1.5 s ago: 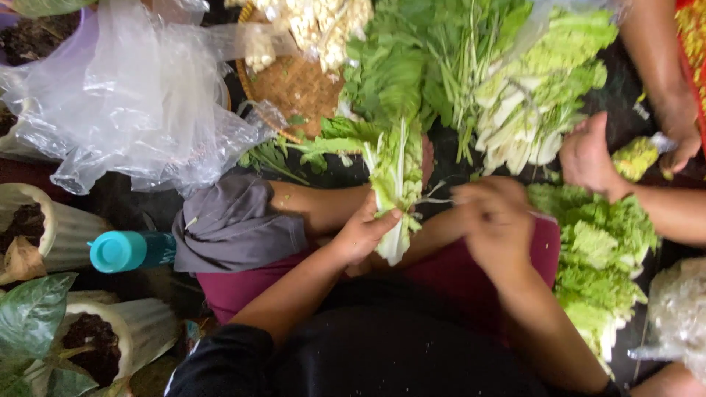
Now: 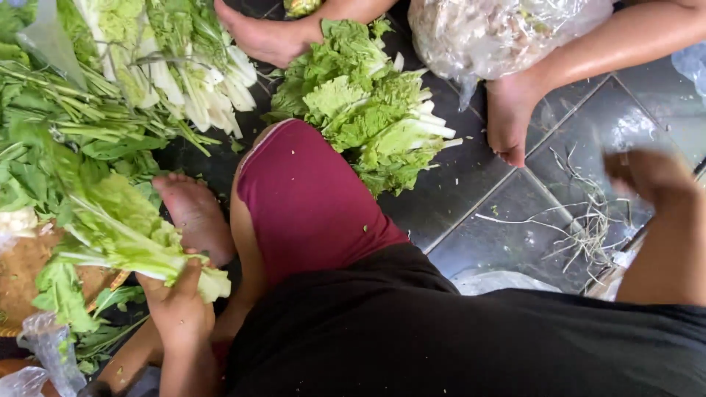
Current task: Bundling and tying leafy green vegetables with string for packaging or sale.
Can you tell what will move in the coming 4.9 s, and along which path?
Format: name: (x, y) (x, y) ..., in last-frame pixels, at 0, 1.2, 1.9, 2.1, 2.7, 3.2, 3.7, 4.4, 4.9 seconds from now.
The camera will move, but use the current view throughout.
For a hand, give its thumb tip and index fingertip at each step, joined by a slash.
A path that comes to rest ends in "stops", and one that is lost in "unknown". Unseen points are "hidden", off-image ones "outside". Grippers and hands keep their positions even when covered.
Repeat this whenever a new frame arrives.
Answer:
napa cabbage leaf bunch: (124, 229) (339, 79) (344, 67) stops
napa cabbage leaf bunch: hidden hidden (140, 23) (138, 29) (170, 222) (150, 246) (147, 248) (154, 244) (141, 251)
thin tying string: hidden hidden hidden hidden (203, 239) (227, 269) (216, 287) (197, 265) (194, 262)
left hand: (196, 260)/(150, 240) (280, 230)/(268, 204) (242, 249)/(235, 236) (227, 247)/(222, 235) (175, 227)/(216, 215) (183, 240)/(215, 229) (184, 244)/(213, 250) (178, 238)/(207, 230) (156, 251)/(186, 233)
right hand: (612, 169)/(605, 165) (351, 96)/(329, 39) (131, 45)/(116, 16) (121, 44)/(113, 34) (198, 241)/(192, 241) (195, 262)/(179, 257) (182, 286)/(189, 284) (201, 274)/(192, 261) (202, 271)/(195, 263)

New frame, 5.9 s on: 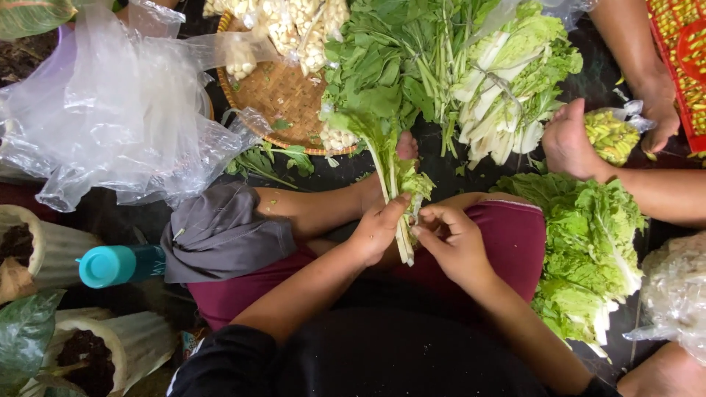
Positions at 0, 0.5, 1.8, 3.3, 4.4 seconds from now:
napa cabbage leaf bunch: (390, 176) (361, 162) (358, 162) (583, 220) (593, 211)
thin tying string: (416, 218) (435, 203) hidden hidden hidden
narrow clear plastic bag: (500, 17) (500, 17) (500, 17) (500, 17) (511, 38)
left hand: (409, 194)/(415, 196) (386, 183)/(389, 185) (385, 211)/(377, 189) (469, 241)/(471, 213) (394, 158)/(406, 185)
right hand: (412, 231)/(420, 213) (471, 207)/(474, 207) outside (593, 238)/(625, 208) (467, 130)/(458, 128)

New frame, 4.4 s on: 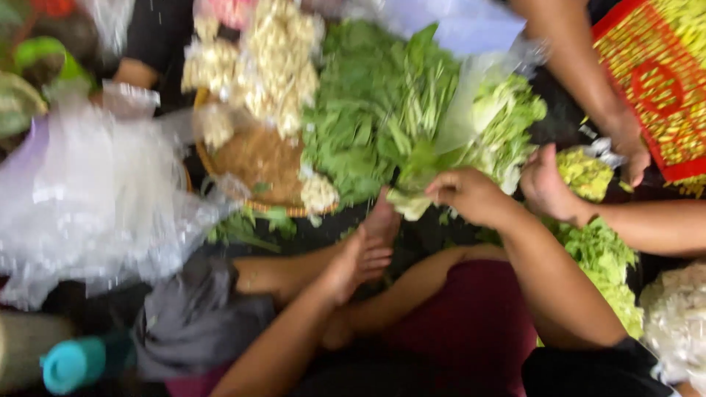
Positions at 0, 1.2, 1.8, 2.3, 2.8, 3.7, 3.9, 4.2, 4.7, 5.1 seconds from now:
napa cabbage leaf bunch: (428, 176) (362, 226) (371, 226) (412, 233) (445, 229) (498, 255) (601, 337) (683, 309) (559, 233) (576, 228)
thin tying string: hidden (395, 271) (387, 274) (378, 304) (402, 342) hidden hidden hidden hidden hidden
left hand: (367, 226)/(384, 246) (384, 282)/(370, 247) (382, 284)/(353, 239) (384, 296)/(363, 236) (395, 286)/(393, 211) (479, 323)/(485, 306) (521, 386)/(537, 331) (518, 387)/(533, 336) (474, 348)/(482, 318) (450, 332)/(456, 307)
right hand: (435, 193)/(427, 190) (416, 273)/(416, 269) (405, 271)/(406, 265) (393, 290)/(394, 290) (422, 385)/(414, 384) outside/(560, 350) (510, 344)/(513, 323) (594, 309)/(612, 271) (577, 244)/(577, 219) (475, 142)/(479, 130)

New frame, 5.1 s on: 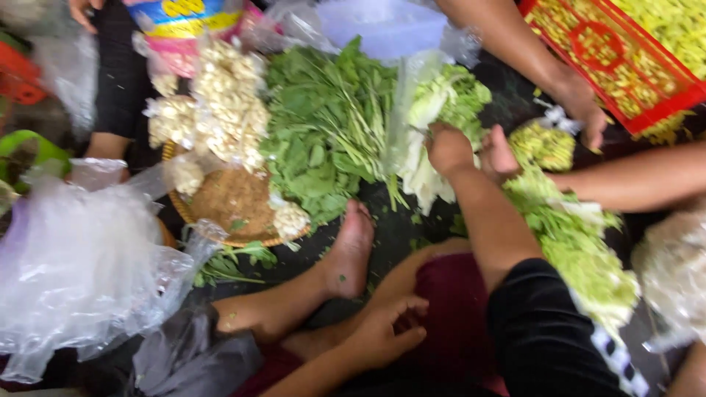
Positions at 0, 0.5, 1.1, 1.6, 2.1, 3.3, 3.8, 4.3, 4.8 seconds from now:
napa cabbage leaf bunch: (432, 127) (428, 126) (325, 260) (304, 266) (292, 241) (279, 240) (166, 258) (246, 227) (549, 282)
thin tying string: hidden hidden (359, 291) (343, 297) (337, 296) (321, 332) (463, 269) hidden hidden
narrow clear plastic bag: (406, 110) (414, 112) (414, 228) stops
left hand: (423, 333)/(427, 307) (388, 294)/(393, 281) (360, 262)/(379, 276) (343, 259)/(360, 273) (317, 260)/(348, 266) (318, 254)/(337, 254) (212, 256)/(215, 266) (262, 236)/(274, 231) (502, 336)/(502, 297)
right hand: (427, 139)/(430, 126) (429, 135)/(426, 131) (363, 296)/(358, 297) (343, 318)/(350, 320) (358, 290)/(350, 278) (339, 366)/(339, 371) (578, 273)/(577, 260) unknown

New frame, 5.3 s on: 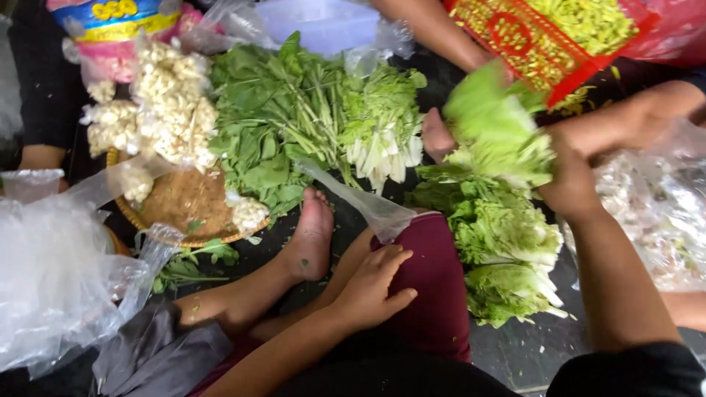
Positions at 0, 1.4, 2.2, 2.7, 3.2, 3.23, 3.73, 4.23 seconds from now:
napa cabbage leaf bunch: (499, 132) (486, 178) stops
napa cabbage leaf bunch: hidden (345, 184) (301, 219) (296, 216) (306, 219) (306, 219) (277, 221) (270, 203)
thin tying string: hidden (378, 193) (326, 252) (339, 235) (319, 268) (318, 268) hidden hidden
left hand: (415, 292)/(411, 251) (342, 229)/(344, 219) (327, 255)/(323, 247) (318, 254)/(318, 249) (332, 261)/(325, 260) (332, 262)/(326, 260) (302, 256)/(300, 247) (289, 238)/(262, 225)
right hand: (536, 189)/(545, 137) (364, 214)/(368, 209) (333, 255)/(330, 258) (389, 201)/(392, 207) (328, 264)/(327, 263) (328, 270)/(325, 270) (547, 210)/(535, 233) (618, 377)/outside

